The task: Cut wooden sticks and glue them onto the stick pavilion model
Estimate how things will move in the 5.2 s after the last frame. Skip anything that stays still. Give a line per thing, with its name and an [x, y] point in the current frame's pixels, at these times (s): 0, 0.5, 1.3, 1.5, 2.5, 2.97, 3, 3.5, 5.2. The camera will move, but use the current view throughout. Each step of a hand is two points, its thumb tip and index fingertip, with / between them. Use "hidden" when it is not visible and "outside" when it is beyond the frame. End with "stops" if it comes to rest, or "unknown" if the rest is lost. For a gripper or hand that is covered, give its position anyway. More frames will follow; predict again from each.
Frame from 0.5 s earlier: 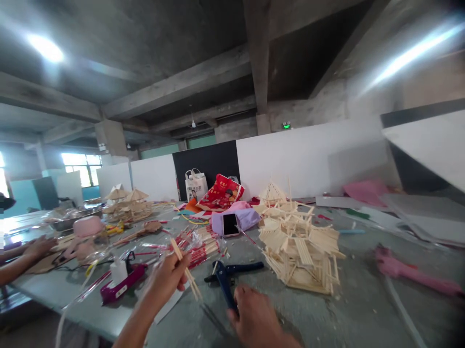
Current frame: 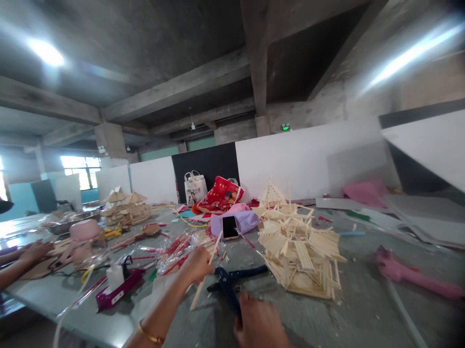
blue hand cutter: [230, 284] [231, 282] [232, 280] [234, 279] [236, 274] [235, 277] [235, 276] [237, 283] hidden
bunch of long wooden sticks: [206, 271] [210, 277] [203, 283] [196, 272] [207, 279] [210, 273] [210, 273] [205, 274] [227, 259]
left hand: [212, 268]/[209, 271] [213, 279]/[211, 280] [212, 278]/[207, 279] [206, 267]/[202, 274] [224, 287]/[219, 293] [230, 295]/[221, 305] [230, 294]/[222, 304] [224, 295]/[219, 305] [211, 279]/[205, 288]
right hand: [245, 320]/[242, 305] [247, 316]/[242, 305] [247, 316]/[242, 305] [238, 307]/[236, 298] [237, 292]/[236, 297] [244, 288]/[240, 295] [243, 288]/[241, 296] [248, 279]/[246, 291] unknown

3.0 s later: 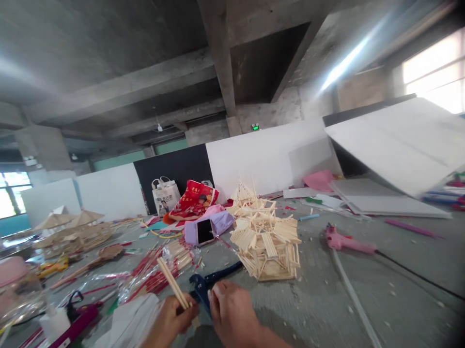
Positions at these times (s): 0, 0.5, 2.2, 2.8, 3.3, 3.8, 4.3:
blue hand cutter: [206, 284] [208, 291] hidden [232, 302] [222, 291] [223, 290] [229, 286]
bunch of long wooden sticks: [177, 288] [173, 290] [200, 268] stops
long wooden stick: hidden hidden [174, 272] [196, 270] [196, 274] [194, 273] [191, 270]
left hand: [202, 305]/[194, 318] [196, 307]/[192, 319] [183, 294]/[177, 305] [201, 299]/[196, 307] [205, 295]/[198, 307] [213, 291]/[213, 295] [206, 297]/[204, 305]
right hand: [215, 294]/[213, 302] [219, 283]/[218, 296] unknown

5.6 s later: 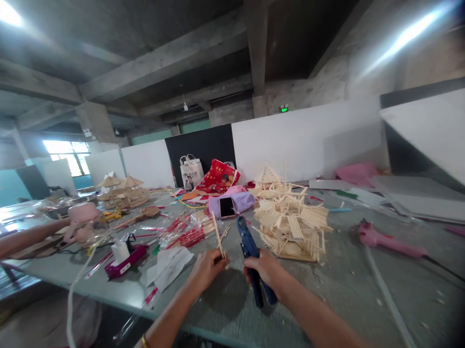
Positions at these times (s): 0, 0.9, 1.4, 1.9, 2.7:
blue hand cutter: [251, 255] [265, 270] hidden hidden [251, 265]
short wooden stick: [224, 257] [226, 257] [235, 300] [241, 291] [245, 306]
long wooden stick: [218, 237] [224, 234] [234, 267] [237, 262] [239, 277]
left hand: [228, 259]/[227, 266] [228, 260]/[227, 266] [240, 299]/[239, 300] [245, 292]/[243, 295] [252, 307]/[251, 304]
right hand: [245, 263]/[245, 266] [267, 286]/[268, 296] unknown

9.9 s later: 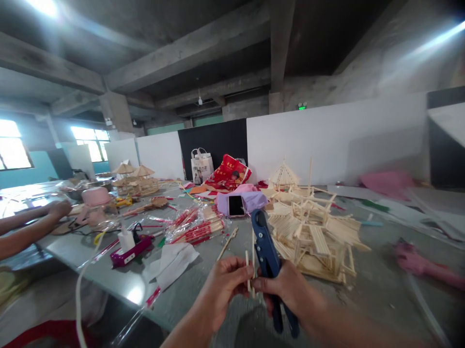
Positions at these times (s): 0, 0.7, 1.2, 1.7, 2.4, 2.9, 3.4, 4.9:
blue hand cutter: [268, 261] [265, 259] [263, 260] [273, 267] [287, 281] [288, 290] [278, 298] [253, 279]
short wooden stick: [248, 271] [248, 275] [244, 268] [235, 253] [235, 256] [237, 260] [242, 306] [227, 291]
long wooden stick: [254, 259] [249, 253] [244, 248] [234, 242] [234, 249] [235, 248] [248, 278] [233, 269]
left hand: [255, 265]/[255, 272] [254, 272]/[254, 277] [252, 271]/[250, 279] [240, 253]/[238, 259] [237, 262]/[237, 267] [239, 261]/[237, 270] [251, 300]/[244, 303] [235, 286]/[228, 286]
right hand: [252, 279]/[258, 283] [252, 283]/[257, 282] [248, 286]/[254, 287] [261, 279]/[266, 297] [283, 305]/[290, 324] [298, 317]/[309, 334] [301, 329]/[306, 341] [255, 288]/[284, 319]

